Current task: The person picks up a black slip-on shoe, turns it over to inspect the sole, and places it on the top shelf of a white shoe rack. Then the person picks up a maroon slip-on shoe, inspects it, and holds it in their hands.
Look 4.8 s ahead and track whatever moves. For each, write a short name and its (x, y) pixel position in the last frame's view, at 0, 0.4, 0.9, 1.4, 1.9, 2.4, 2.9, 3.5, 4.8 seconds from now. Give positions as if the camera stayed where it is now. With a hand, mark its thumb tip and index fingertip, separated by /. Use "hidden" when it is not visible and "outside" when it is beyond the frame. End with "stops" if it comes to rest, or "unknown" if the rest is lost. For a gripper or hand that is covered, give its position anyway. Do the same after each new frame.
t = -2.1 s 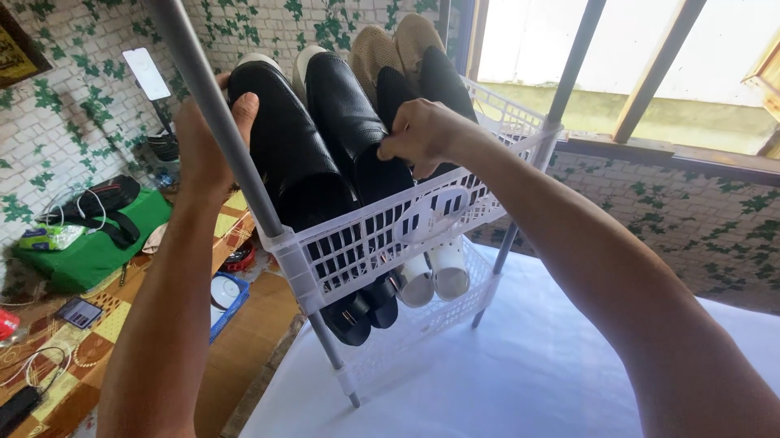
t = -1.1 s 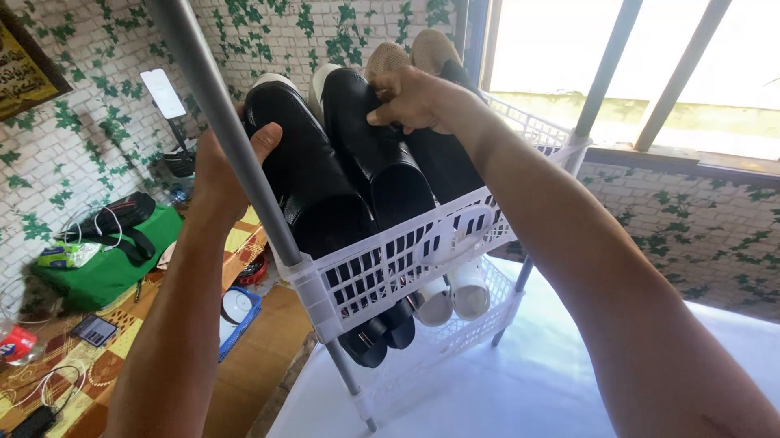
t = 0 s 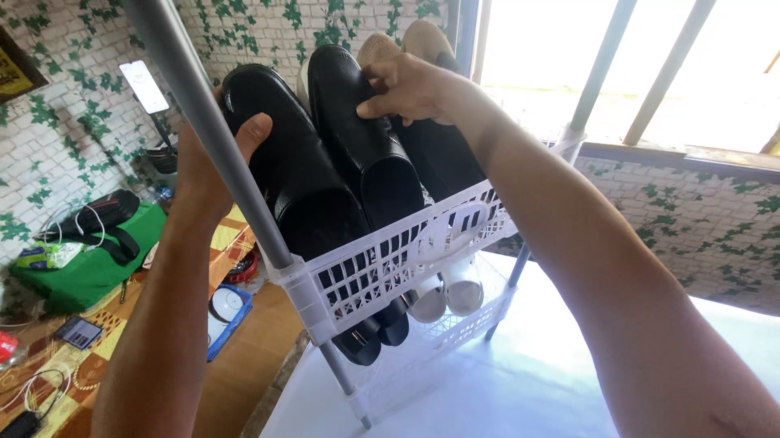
black pointed flat shoe: (434, 152) (434, 152) (433, 144) (430, 142) (432, 144) (433, 133) (429, 138) stops
black pointed flat shoe: (472, 87) (472, 87) (472, 87) (472, 87) (472, 87) (472, 87) (472, 87) (477, 124) (468, 115)
left hand: (266, 114)/(247, 84) (265, 112)/(254, 87) (268, 116)/(237, 79) (271, 118)/(243, 78) (275, 118)/(246, 80) (274, 121)/(248, 84) (275, 120)/(244, 78) (278, 121)/(231, 79) (281, 124)/(241, 79)
right hand: (362, 112)/(354, 77) (362, 105)/(356, 71) (393, 102)/(401, 66) (396, 105)/(391, 75) (386, 96)/(395, 72) (402, 77)/(403, 59) (400, 80)/(398, 62) (442, 100)/(462, 64) (456, 136)/(467, 139)

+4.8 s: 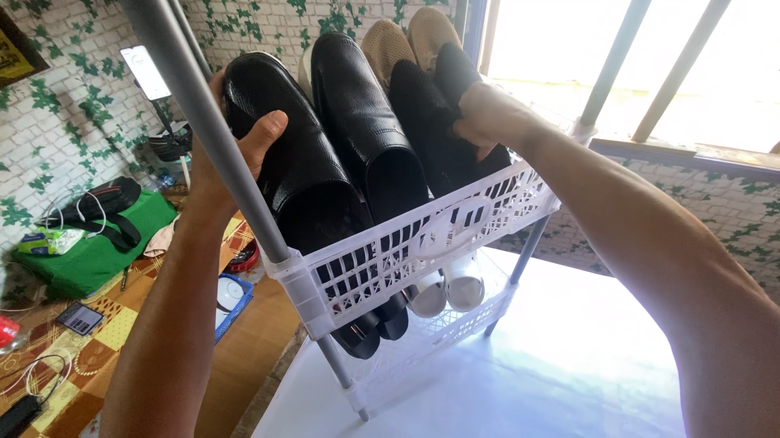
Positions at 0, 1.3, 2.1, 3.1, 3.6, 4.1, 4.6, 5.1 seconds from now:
left hand: (280, 115)/(239, 68) (245, 152)/(214, 112) (338, 360)/(295, 322) outside outside outside outside (536, 436)/outside
right hand: (460, 130)/(471, 134) (496, 107)/(522, 140) (540, 311)/(545, 274) outside outside outside outside outside

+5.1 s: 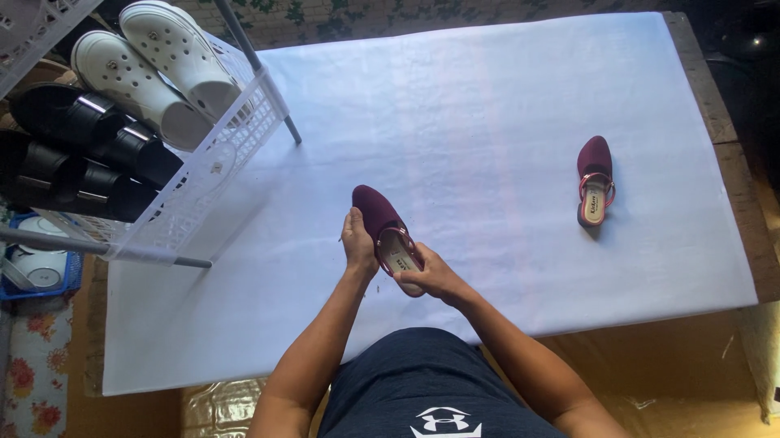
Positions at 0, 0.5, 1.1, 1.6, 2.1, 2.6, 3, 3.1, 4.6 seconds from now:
maroon pointed slip-on shoe: (388, 237) (387, 240) (381, 229) (387, 234) (407, 220) (395, 211) (403, 218) (399, 218) (369, 223)
left hand: (353, 207)/(366, 207) (396, 214)/(360, 201) (398, 215)/(352, 197) (379, 206)/(364, 194) (368, 228)/(374, 217) (383, 214)/(386, 210) (399, 227)/(395, 220) (400, 225)/(395, 220) (387, 228)/(385, 249)
right hand: (394, 279)/(399, 255) (397, 268)/(392, 239) (399, 261)/(395, 230) (396, 266)/(392, 228) (408, 250)/(404, 232) (385, 277)/(389, 225) (436, 197)/(422, 175) (429, 199)/(413, 179) (419, 191)/(415, 203)

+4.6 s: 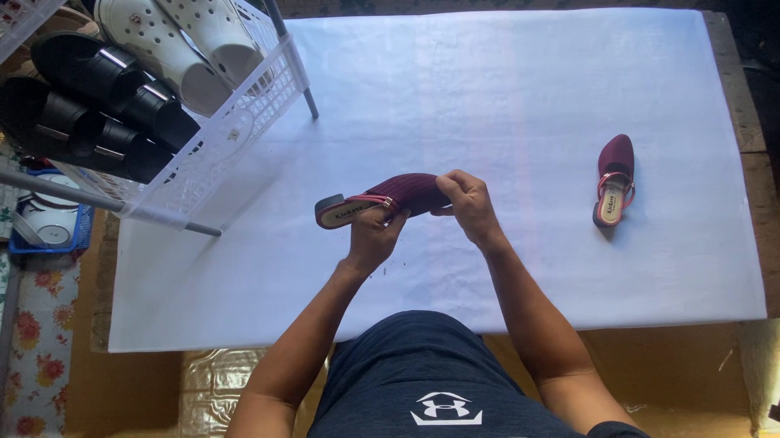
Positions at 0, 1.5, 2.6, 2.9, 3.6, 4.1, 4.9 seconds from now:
maroon pointed slip-on shoe: (388, 201) (385, 194) (409, 194) (419, 188) (436, 190) (434, 186) (423, 199)
left hand: (403, 209)/(400, 229) (408, 209)/(408, 214) (370, 170)/(360, 140) (408, 212)/(391, 164) (422, 250)/(418, 217) (425, 243)/(426, 217) (447, 231)/(436, 211)
right hand: (439, 173)/(433, 186) (406, 192)/(390, 183) (457, 181)/(421, 193) (453, 174)/(438, 170) (478, 164)/(437, 164) (472, 164)/(430, 167) (457, 170)/(413, 177)

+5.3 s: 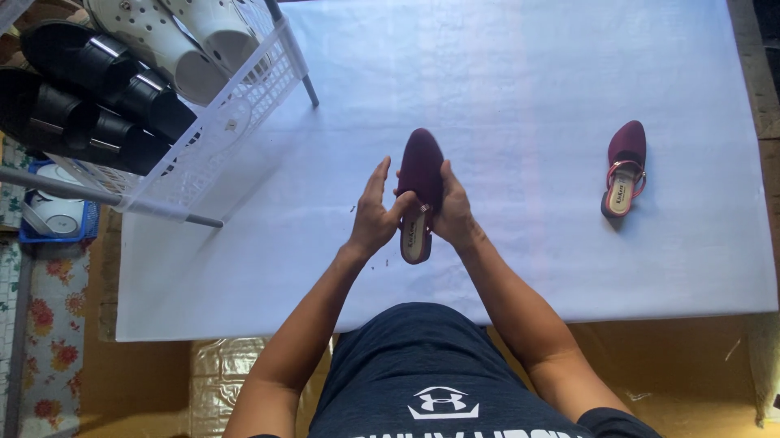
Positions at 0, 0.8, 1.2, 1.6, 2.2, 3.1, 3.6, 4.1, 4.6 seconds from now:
maroon pointed slip-on shoe: (418, 192) (394, 189) (394, 186) (396, 182) (396, 177) (401, 178) stops
left hand: (413, 194)/(387, 159) (371, 161)/(367, 135) (365, 159)/(362, 142) (385, 164)/(353, 140) (392, 170)/(349, 135) (380, 158)/(357, 133) (377, 144)/(367, 130) (356, 138)/(367, 129) (403, 166)/(363, 131)
right hand: (448, 159)/(408, 165) (394, 220)/(392, 193) (387, 220)/(406, 179) (392, 214)/(416, 171) (401, 208)/(424, 166) (404, 209)/(429, 167) (405, 211)/(428, 170) (404, 211)/(428, 170) (406, 205)/(431, 163)

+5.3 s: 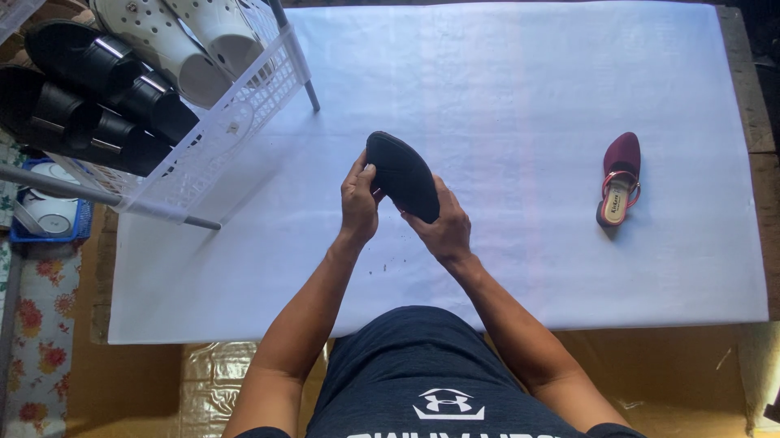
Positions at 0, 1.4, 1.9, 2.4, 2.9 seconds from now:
maroon pointed slip-on shoe: (406, 183) (400, 198) stops
left hand: (372, 168)/(372, 146) (375, 169)/(376, 152) (374, 168)/(374, 152) (385, 173)/(383, 158) (365, 171)/(371, 162)
right hand: (402, 214)/(431, 172) (400, 233)/(399, 209) (403, 233)/(401, 225) (402, 238)/(401, 234) (402, 230)/(403, 229)

